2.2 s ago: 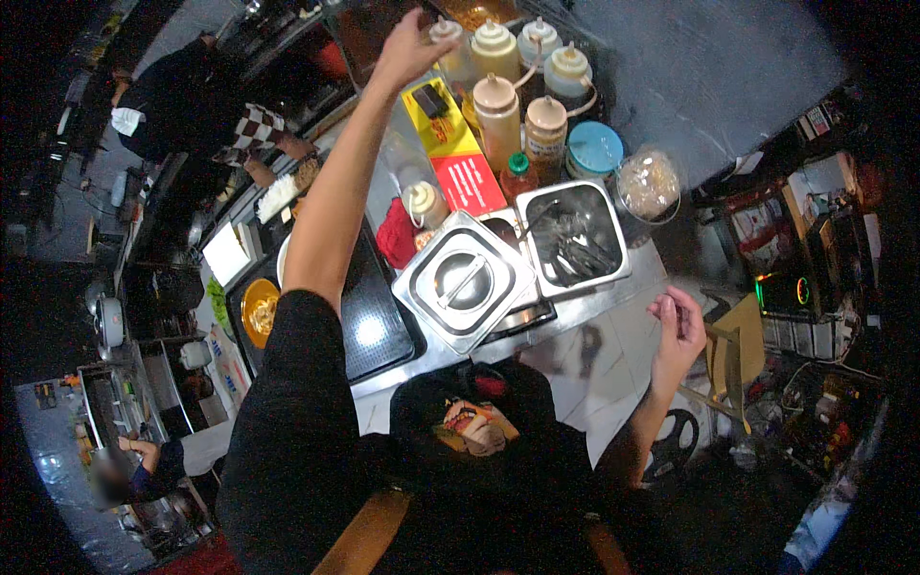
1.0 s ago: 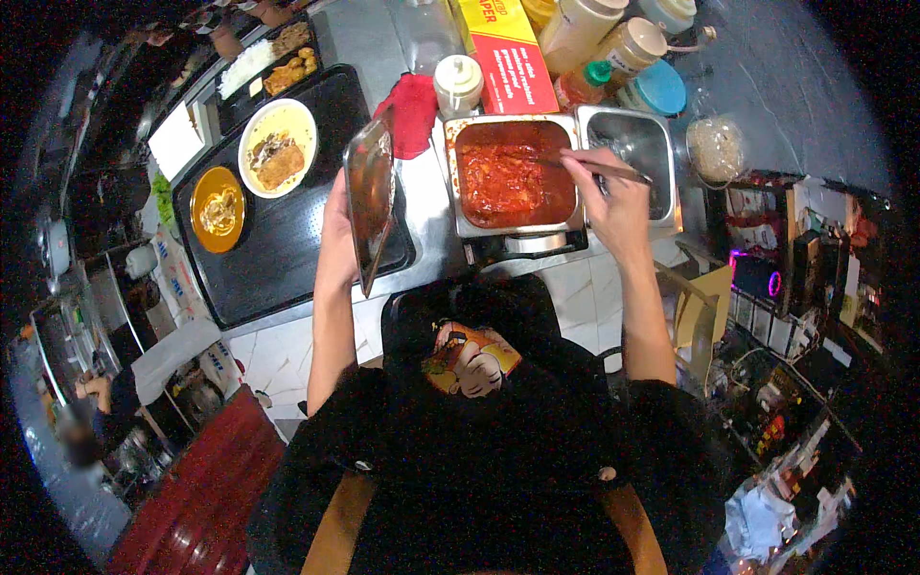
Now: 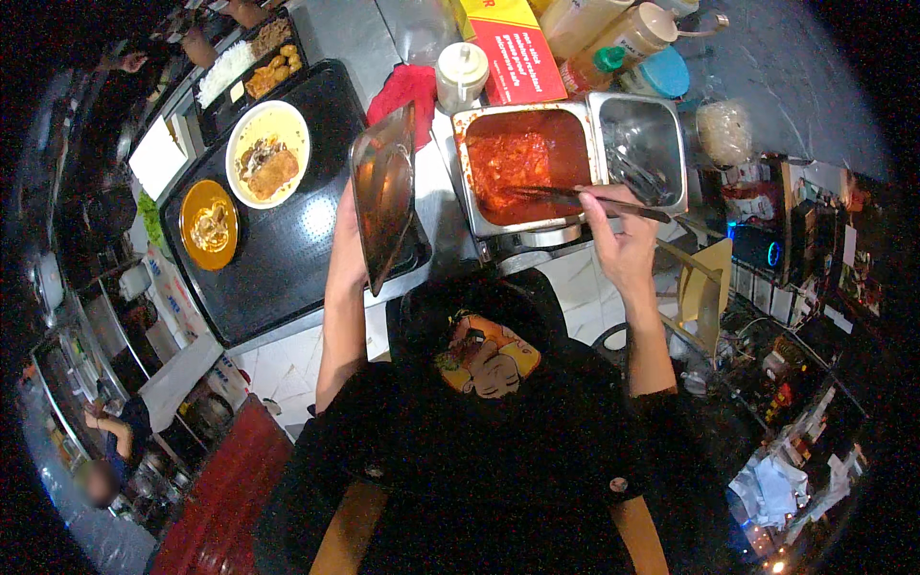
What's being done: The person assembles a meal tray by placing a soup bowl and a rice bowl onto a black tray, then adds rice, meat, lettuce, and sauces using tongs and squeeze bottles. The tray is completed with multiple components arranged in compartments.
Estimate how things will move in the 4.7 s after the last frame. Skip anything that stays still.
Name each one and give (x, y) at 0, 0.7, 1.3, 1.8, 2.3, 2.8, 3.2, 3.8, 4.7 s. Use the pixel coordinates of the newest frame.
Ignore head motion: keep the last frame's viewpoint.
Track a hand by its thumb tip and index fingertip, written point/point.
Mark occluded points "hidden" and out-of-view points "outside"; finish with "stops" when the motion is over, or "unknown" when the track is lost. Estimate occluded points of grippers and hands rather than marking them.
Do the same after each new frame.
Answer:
square steel pan lid: (384, 196) (379, 203) (380, 197) (382, 190) (378, 192) (384, 187) (387, 186) (380, 188) (399, 141)
long dark metal tongs: (589, 200) (576, 219) (580, 210) (579, 189) (577, 201) (588, 195) (592, 202) (588, 208) (658, 179)
left hand: (397, 196)/(384, 153) (392, 205)/(384, 171) (394, 196)/(384, 161) (399, 190)/(389, 158) (394, 193)/(388, 167) (402, 187)/(396, 159) (405, 192)/(397, 162) (400, 191)/(391, 164) (357, 139)/(412, 113)
right hand: (586, 200)/(588, 194) (566, 231)/(570, 210) (558, 211)/(558, 196) (573, 192)/(575, 178) (557, 205)/(564, 183) (584, 198)/(584, 187) (584, 207)/(591, 189) (556, 205)/(561, 188) (732, 210)/(726, 193)

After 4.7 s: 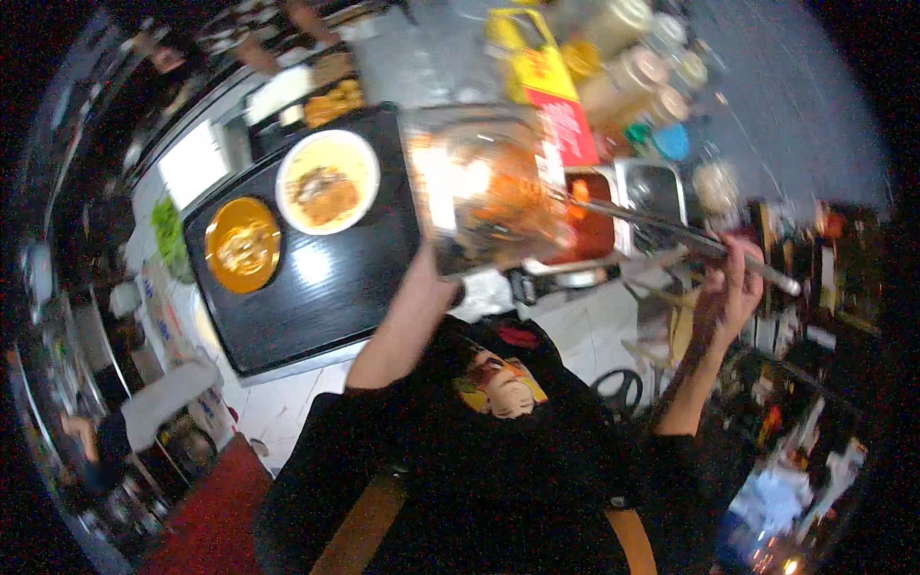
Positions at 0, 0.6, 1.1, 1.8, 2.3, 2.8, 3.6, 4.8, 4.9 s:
square steel pan lid: (486, 187) (447, 205) hidden hidden hidden hidden hidden hidden hidden
long dark metal tongs: (676, 231) (622, 230) (650, 247) (620, 238) (631, 226) (605, 197) (603, 211) (614, 217) (613, 220)
left hand: (456, 178)/(494, 165) (390, 183)/(446, 165) unknown
right hand: (731, 250)/(726, 238) (679, 246)/(671, 233) (641, 248)/(645, 238) (614, 237)/(612, 231) (627, 226)/(623, 224) (609, 196)/(604, 190) (599, 208)/(595, 208) (614, 220)/(613, 217) (613, 220)/(611, 218)

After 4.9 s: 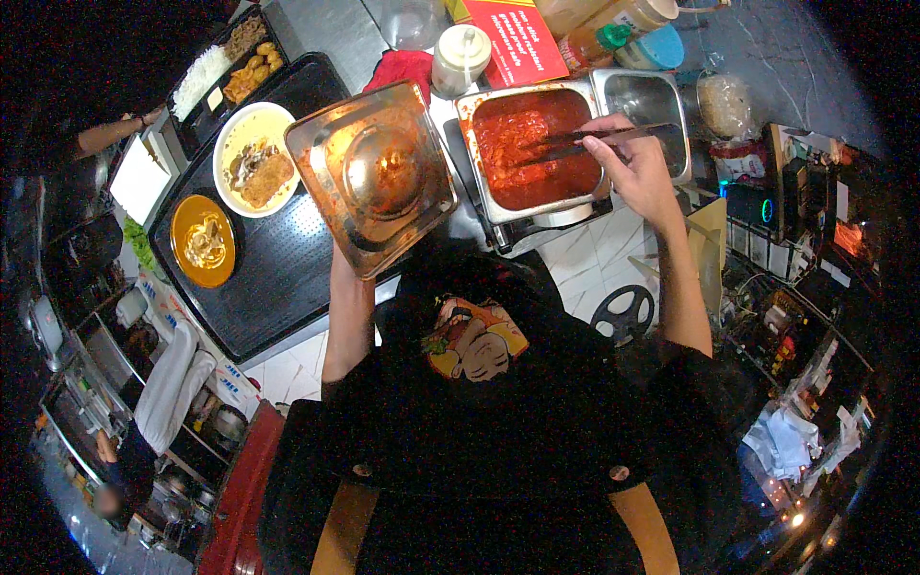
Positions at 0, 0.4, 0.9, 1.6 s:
long dark metal tongs: (589, 141) (578, 142) (591, 159) (694, 194)
right hand: (589, 142)/(588, 138) (568, 143)/(568, 142) (589, 151)/(585, 155) (731, 196)/(713, 189)

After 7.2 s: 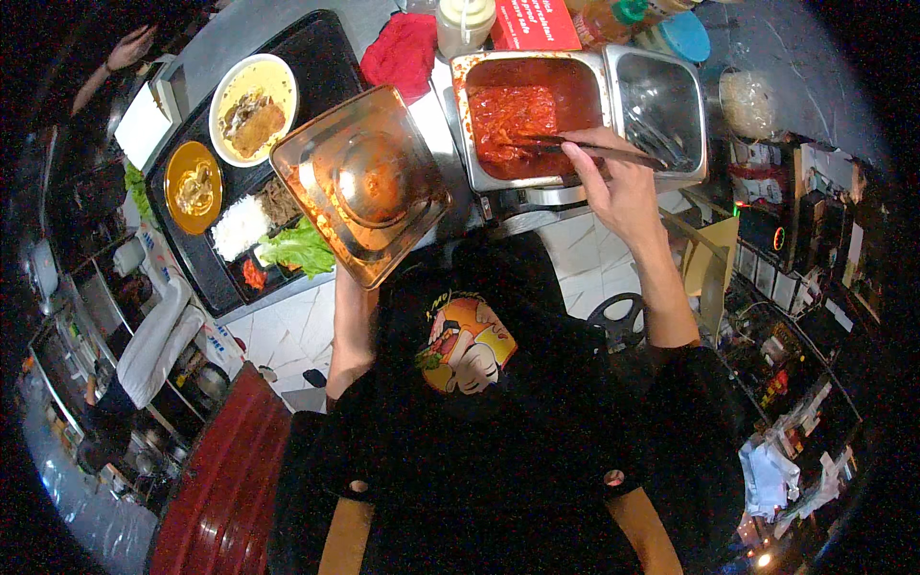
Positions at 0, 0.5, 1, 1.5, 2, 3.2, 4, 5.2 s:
long dark metal tongs: (589, 148) (645, 151) (418, 212) (280, 290) (266, 279) (614, 128) (612, 119) (601, 140)
portion of red kimchi: (506, 141) (508, 136) (304, 233) (251, 277) stops
right hand: (571, 151)/(573, 142) (669, 158)/(663, 144) (488, 208)/(474, 186) (272, 291)/(268, 280) (261, 283)/(262, 274) (590, 127)/(585, 121) (613, 121)/(609, 113) (596, 138)/(593, 134)

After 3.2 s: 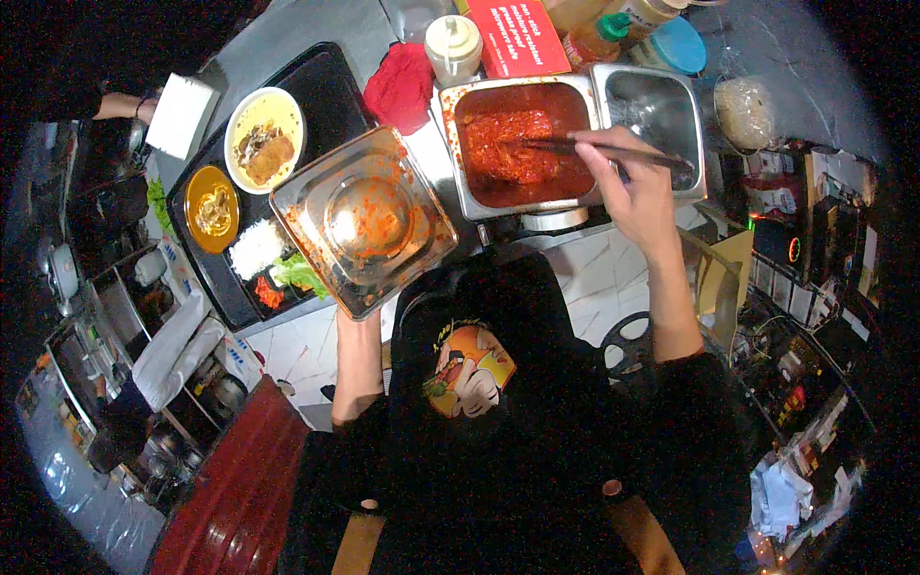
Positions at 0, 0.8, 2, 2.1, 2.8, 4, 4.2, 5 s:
square steel pan lid: hidden hidden hidden hidden (370, 185) (228, 309) (221, 314) (228, 290)
long dark metal tongs: (604, 151) (601, 141) (590, 165) (597, 164) (668, 154) (288, 301) (296, 316) (290, 301)
right hand: (578, 152)/(575, 145) (602, 144)/(599, 136) (586, 162)/(584, 158) (595, 161)/(592, 157) (737, 161)/(722, 149) (296, 298)/(295, 288) (301, 310)/(300, 301) (311, 295)/(313, 289)

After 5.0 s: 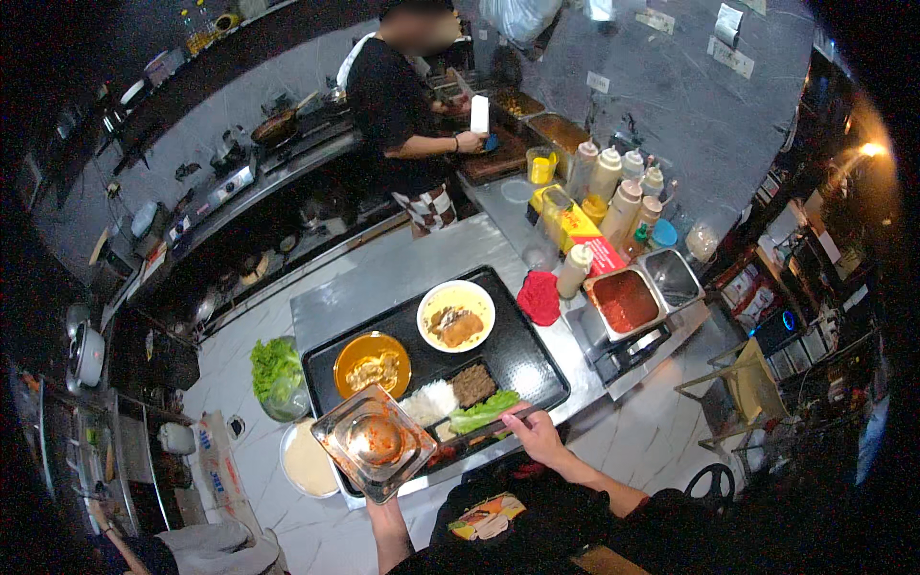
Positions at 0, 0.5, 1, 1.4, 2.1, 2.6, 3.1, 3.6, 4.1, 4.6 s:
square steel pan lid: (374, 441) (449, 386) (629, 323) (613, 319) (624, 315) stops
long dark metal tongs: (482, 427) (595, 359) (653, 258) stops
black compartment meal tray with rice and meat: (454, 407) (454, 407) (454, 407) (454, 407) (454, 407) (448, 415) (408, 431) stops
clear squeeze bottle of yellowish oil: (581, 171) (581, 171) (581, 171) (581, 171) (581, 171) (581, 171) (581, 171) (581, 171) (581, 171) (573, 147)
left hand: (338, 449)/(357, 430) (436, 362)/(445, 340) (634, 335)/(642, 312) (621, 325)/(623, 309) (440, 426)/(439, 420) (394, 445)/(391, 442) (353, 456)/(350, 454) (463, 363)/(460, 353) (617, 210)/(606, 190) (579, 136)/(552, 126)
right hand: (505, 419)/(501, 420) (629, 340)/(622, 343) (642, 268)/(641, 268) (655, 263)/(653, 254) (574, 385)/(567, 387) (503, 382)/(504, 376) (459, 406)/(455, 406) (694, 268)/(693, 264) (693, 259)/(688, 256) (722, 282)/(717, 280)

